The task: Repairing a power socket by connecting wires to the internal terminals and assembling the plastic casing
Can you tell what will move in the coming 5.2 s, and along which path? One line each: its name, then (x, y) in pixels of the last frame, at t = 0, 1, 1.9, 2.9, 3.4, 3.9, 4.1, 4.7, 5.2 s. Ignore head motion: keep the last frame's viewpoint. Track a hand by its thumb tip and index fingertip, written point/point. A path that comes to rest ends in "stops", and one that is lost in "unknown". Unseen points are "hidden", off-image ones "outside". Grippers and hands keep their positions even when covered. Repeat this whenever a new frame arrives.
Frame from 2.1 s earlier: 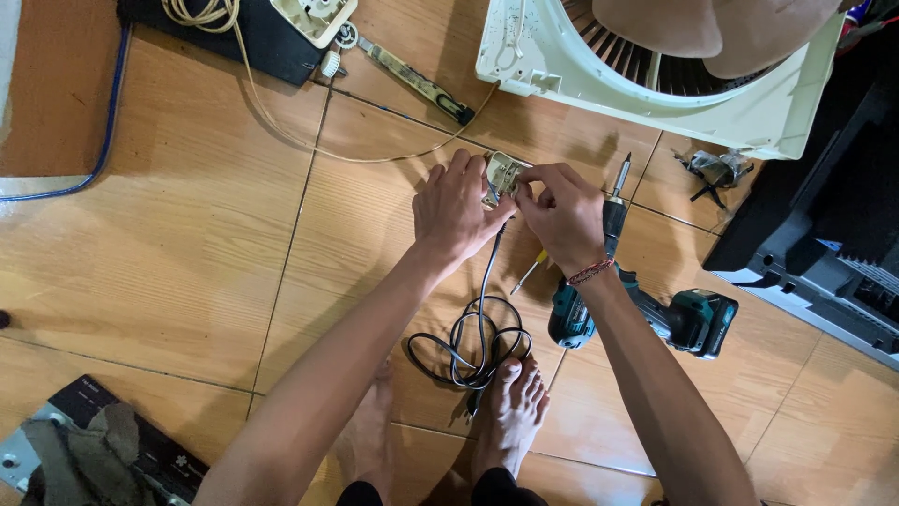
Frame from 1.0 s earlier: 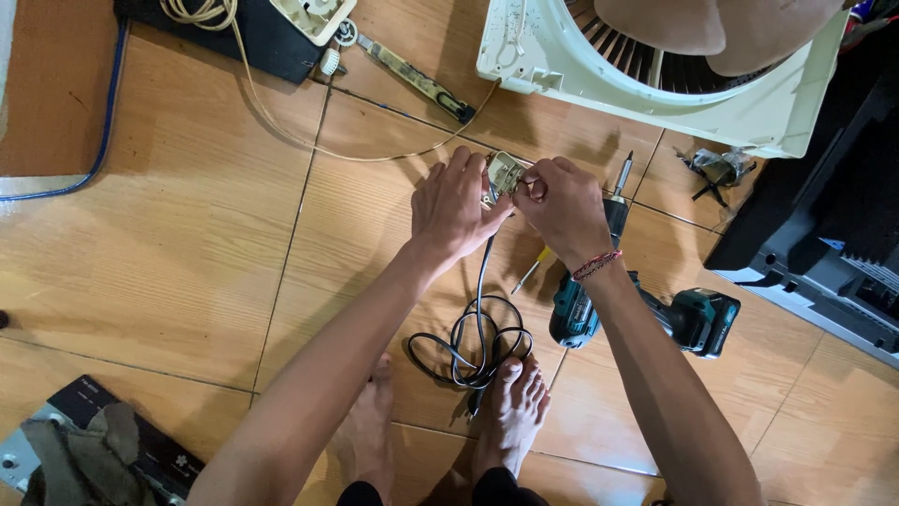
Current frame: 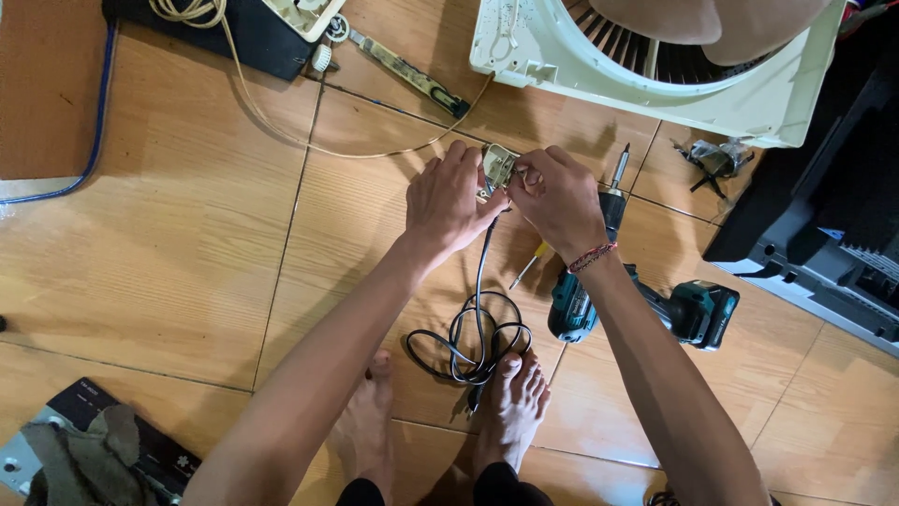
left hand: (498, 190)/(477, 185) (497, 194)/(476, 184) (494, 197)/(477, 183) (480, 193)/(475, 170) (478, 199)/(470, 151) (480, 196)/(472, 158) (483, 195)/(475, 159) (500, 180)/(492, 169) (499, 182)/(498, 169)
right hand: (513, 180)/(516, 167) (516, 176)/(521, 169) (521, 174)/(524, 169) (528, 178)/(533, 159) (538, 180)/(530, 160) (531, 180)/(526, 159) (528, 182)/(528, 162) (515, 183)/(524, 169) (497, 189)/(506, 175)

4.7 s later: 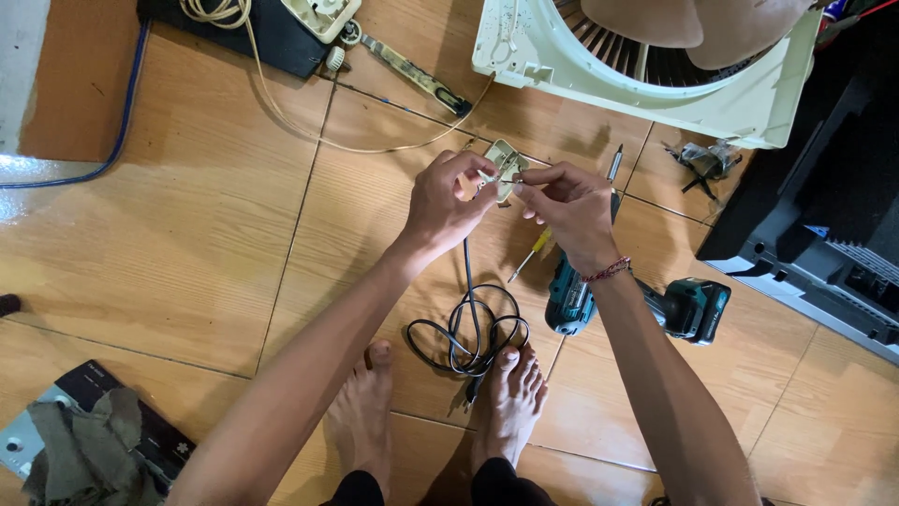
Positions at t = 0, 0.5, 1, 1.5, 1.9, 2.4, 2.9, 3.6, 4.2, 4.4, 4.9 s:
left hand: (503, 185)/(495, 175) (502, 187)/(501, 174) (499, 187)/(501, 180) (511, 182)/(515, 176) (505, 185)/(501, 175) (480, 181)/(486, 173) (474, 177)/(483, 170) (488, 172)/(489, 167) (486, 170)/(489, 170) stops
right hand: (517, 188)/(526, 175) (500, 194)/(509, 181) (506, 187)/(504, 174) (499, 179)/(491, 164) (515, 169)/(514, 158) (507, 184)/(509, 179) (509, 185)/(508, 186) stops

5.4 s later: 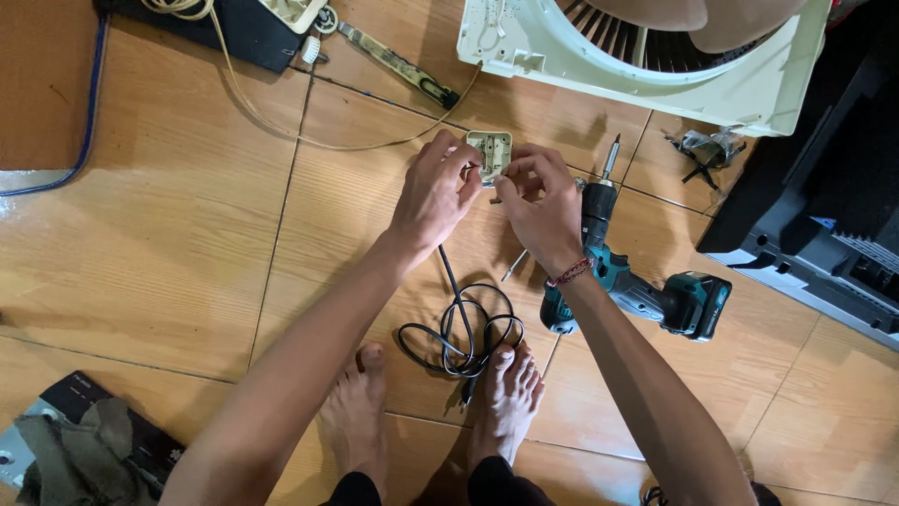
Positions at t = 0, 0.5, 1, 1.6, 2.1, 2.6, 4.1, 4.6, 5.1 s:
left hand: (475, 166)/(477, 166) (475, 168)/(476, 165) (478, 171)/(479, 165) (476, 168)/(480, 166) (477, 170)/(479, 164) (477, 178)/(482, 162) (461, 184)/(471, 175) (477, 193)/(477, 171) (464, 184)/(471, 185)
right hand: (500, 179)/(505, 176) (498, 184)/(500, 179) (495, 183)/(497, 180) (494, 187)/(497, 182) (493, 186)/(496, 181) (495, 186)/(497, 181) (520, 178)/(517, 162) (510, 188)/(514, 153) (497, 188)/(512, 163)

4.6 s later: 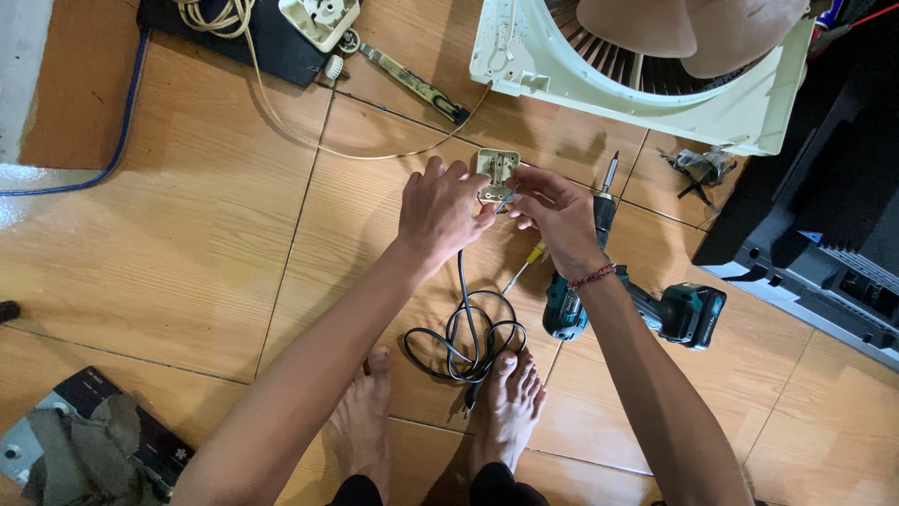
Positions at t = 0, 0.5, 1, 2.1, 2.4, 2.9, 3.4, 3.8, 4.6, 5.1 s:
right hand: (514, 199)/(518, 166) (502, 198)/(517, 175) (513, 196)/(521, 172) (518, 192)/(518, 171) (528, 189)/(524, 171) (522, 186)/(536, 164) (522, 195)/(523, 180) (508, 201)/(512, 190) (515, 190)/(510, 182) (510, 196)/(504, 188)

